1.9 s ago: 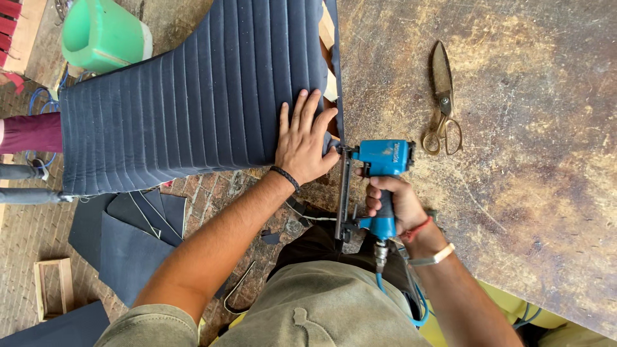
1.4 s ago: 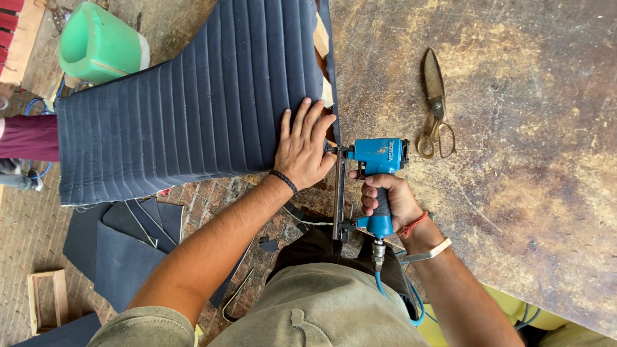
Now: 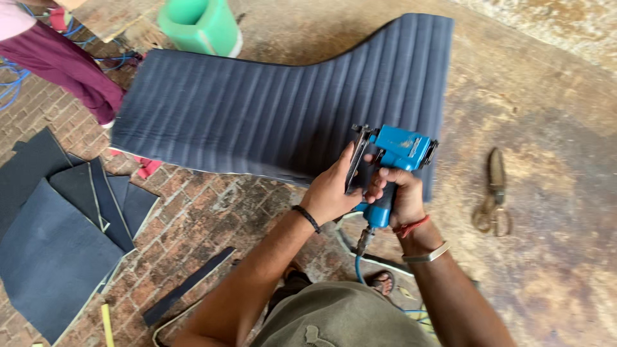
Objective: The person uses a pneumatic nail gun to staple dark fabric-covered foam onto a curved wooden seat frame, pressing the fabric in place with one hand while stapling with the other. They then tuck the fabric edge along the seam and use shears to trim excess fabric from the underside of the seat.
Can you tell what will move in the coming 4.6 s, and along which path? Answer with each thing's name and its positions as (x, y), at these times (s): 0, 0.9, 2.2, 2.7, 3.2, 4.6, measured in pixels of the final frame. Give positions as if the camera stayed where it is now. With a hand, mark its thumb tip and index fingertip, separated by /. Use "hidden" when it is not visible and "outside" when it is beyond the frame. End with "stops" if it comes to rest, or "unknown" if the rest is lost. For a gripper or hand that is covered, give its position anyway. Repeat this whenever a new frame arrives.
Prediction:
blue pneumatic staple gun: (390, 166) (260, 69) (269, 71) (254, 124) (349, 250) (534, 242)
strip of metal staples: hidden hidden (220, 25) (240, 115) (333, 208) hidden
left hand: (360, 189)/(351, 138) (227, 120)/(232, 113) (221, 9)/(221, 12) (260, 98)/(258, 95) (361, 198)/(357, 190) (438, 213)/(450, 234)
right hand: (383, 170)/(367, 158) (279, 77)/(275, 72) (288, 85)/(288, 86) (277, 153)/(282, 127) (360, 264)/(373, 231) (497, 242)/(474, 220)

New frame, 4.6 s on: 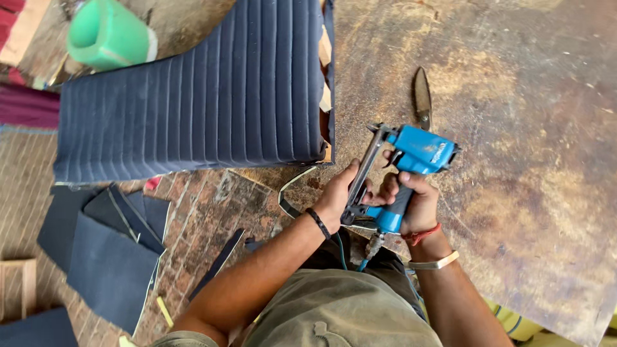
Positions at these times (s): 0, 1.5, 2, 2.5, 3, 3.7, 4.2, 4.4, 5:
blue pneumatic staple gun: (405, 172) (375, 169) (346, 165) (288, 121) (252, 69) (238, 52) stops
curved seat frame covered in dark ribbed fabric: (207, 106) (211, 108) (216, 105) (223, 101) (230, 92) (224, 87) (214, 99) (218, 88) (219, 95)
left hand: (353, 159)/(372, 176) (290, 119)/(284, 101) (279, 170)/(273, 130) (299, 133)/(281, 100) (270, 155)/(254, 118) (172, 172)/(169, 168) (190, 165)/(192, 165) (195, 163)/(188, 160) (198, 190)/(192, 181)
right hand: (403, 175)/(386, 157) (371, 167)/(356, 163) (350, 169)/(341, 160) (314, 142)/(313, 108) (289, 100)/(278, 57) (187, 182)/(169, 160) (215, 152)/(210, 149) (207, 149)/(214, 140) (216, 172)/(209, 169)

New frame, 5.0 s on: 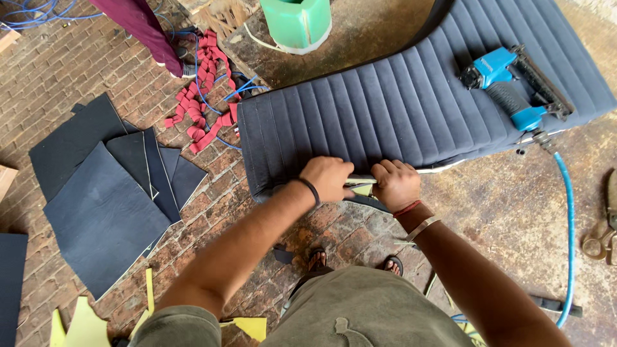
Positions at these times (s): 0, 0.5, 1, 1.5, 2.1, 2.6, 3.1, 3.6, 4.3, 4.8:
blue pneumatic staple gun: (508, 85) (508, 85) (507, 82) (399, 222) (362, 213) (410, 205) (412, 201) (448, 202) (447, 191) (443, 189)
curved seat frame covered in dark ribbed fabric: (415, 108) (422, 109) (424, 111) (424, 115) (407, 121) (414, 115) (406, 115) (411, 111) stops
left hand: (353, 191)/(345, 178) (359, 181)/(367, 125) (356, 181)/(366, 125) (343, 172)/(367, 125) (337, 171)/(365, 125) (335, 185)/(362, 125) (335, 187)/(357, 125) (422, 145)/(430, 116) (423, 143)/(430, 115) (409, 124)/(415, 112)
right hand: (377, 180)/(377, 175) (391, 192)/(384, 189) (472, 101)/(525, 65) (400, 242)/(402, 213) (370, 230)/(371, 212) (399, 202)/(391, 199) (395, 197)/(389, 198) (436, 224)/(442, 185) (439, 210)/(437, 178) (434, 210)/(442, 186)

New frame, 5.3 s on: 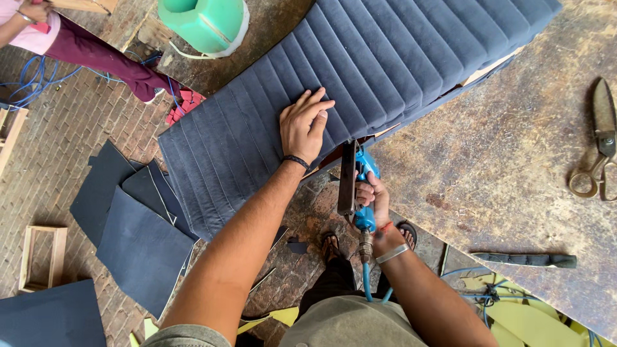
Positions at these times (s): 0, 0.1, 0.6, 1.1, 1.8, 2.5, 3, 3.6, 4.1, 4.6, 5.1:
blue pneumatic staple gun: (359, 181) (357, 181) (383, 186) (450, 132) (472, 132) (493, 119) (439, 131) (373, 177) (264, 120) (251, 138) (251, 138)
curved seat frame covered in dark ribbed fabric: (328, 87) (326, 88) (328, 85) (334, 83) (332, 75) (333, 75) (334, 74) (349, 68) (318, 102) (309, 116) (306, 131)
left hand: (324, 110)/(332, 103) (323, 111)/(332, 104) (328, 107)/(324, 84) (393, 82)/(390, 45) (418, 63)/(413, 26) (416, 61)/(413, 23) (412, 62)/(410, 25) (256, 175)/(244, 152) (236, 223)/(227, 196) (258, 202)/(255, 191) (250, 229)/(226, 194)
right hand: (372, 169)/(356, 171) (371, 172)/(357, 175) (386, 176)/(369, 181) (436, 125)/(426, 134) (444, 156)/(451, 136) (465, 135)/(474, 123) (446, 118)/(427, 117) (383, 175)/(365, 168) (284, 133)/(262, 105) (264, 201)/(263, 209) (267, 213)/(266, 211)

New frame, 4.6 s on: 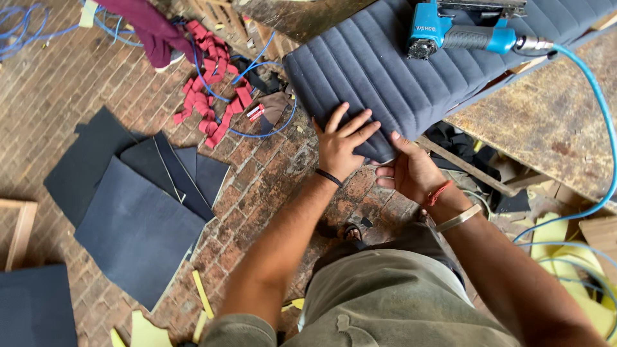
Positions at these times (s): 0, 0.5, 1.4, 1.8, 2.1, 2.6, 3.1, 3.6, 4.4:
blue pneumatic staple gun: (458, 27) (458, 27) (465, 31) (433, 167) (396, 175) (373, 180) (407, 160) (429, 154) (447, 145)
curved seat frame covered in dark ribbed fabric: (492, 29) (468, 53) (488, 23) (463, 63) (441, 75) (444, 66) (460, 51) (451, 47) (478, 24)
left hand: (365, 146)/(379, 125) (359, 171)/(351, 124) (378, 160)/(364, 119) (369, 160)/(360, 116) (361, 155)/(355, 113) (337, 144)/(343, 104) (348, 133)/(345, 99) (423, 98)/(436, 69) (439, 81)/(453, 52)
right hand: (396, 133)/(383, 147) (371, 159)/(366, 160) (463, 58)/(477, 8) (410, 191)/(414, 167) (381, 198)/(384, 188) (361, 197)/(368, 187) (390, 182)/(395, 176) (413, 147)/(399, 153) (432, 168)/(434, 128)

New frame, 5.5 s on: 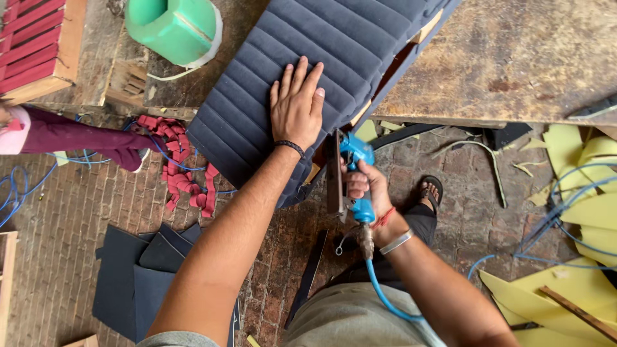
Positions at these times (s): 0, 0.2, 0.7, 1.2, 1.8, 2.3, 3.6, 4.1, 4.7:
blue pneumatic staple gun: (352, 173) (346, 177) (417, 142) (421, 106) (481, 102) (541, 53) outside stops
curved seat frame covered in dark ribbed fabric: (342, 24) (334, 27) (351, 10) (349, 4) (344, 20) outside (355, 1) (343, 15) (353, 14)
left hand: (318, 90)/(318, 64) (318, 92)/(317, 66) (333, 86)/(322, 51) (360, 53)/(347, 18) (359, 47)/(338, 16) outside (424, 15)/outside (355, 24)/(325, 5) (311, 18)/(282, 13)
right hand: (360, 161)/(346, 165) (352, 162)/(352, 174) (410, 136)/(399, 142) (412, 103)/(401, 117) (469, 109)/(462, 111) (527, 80)/(529, 49) outside (369, 19)/outside (318, 13)/outside

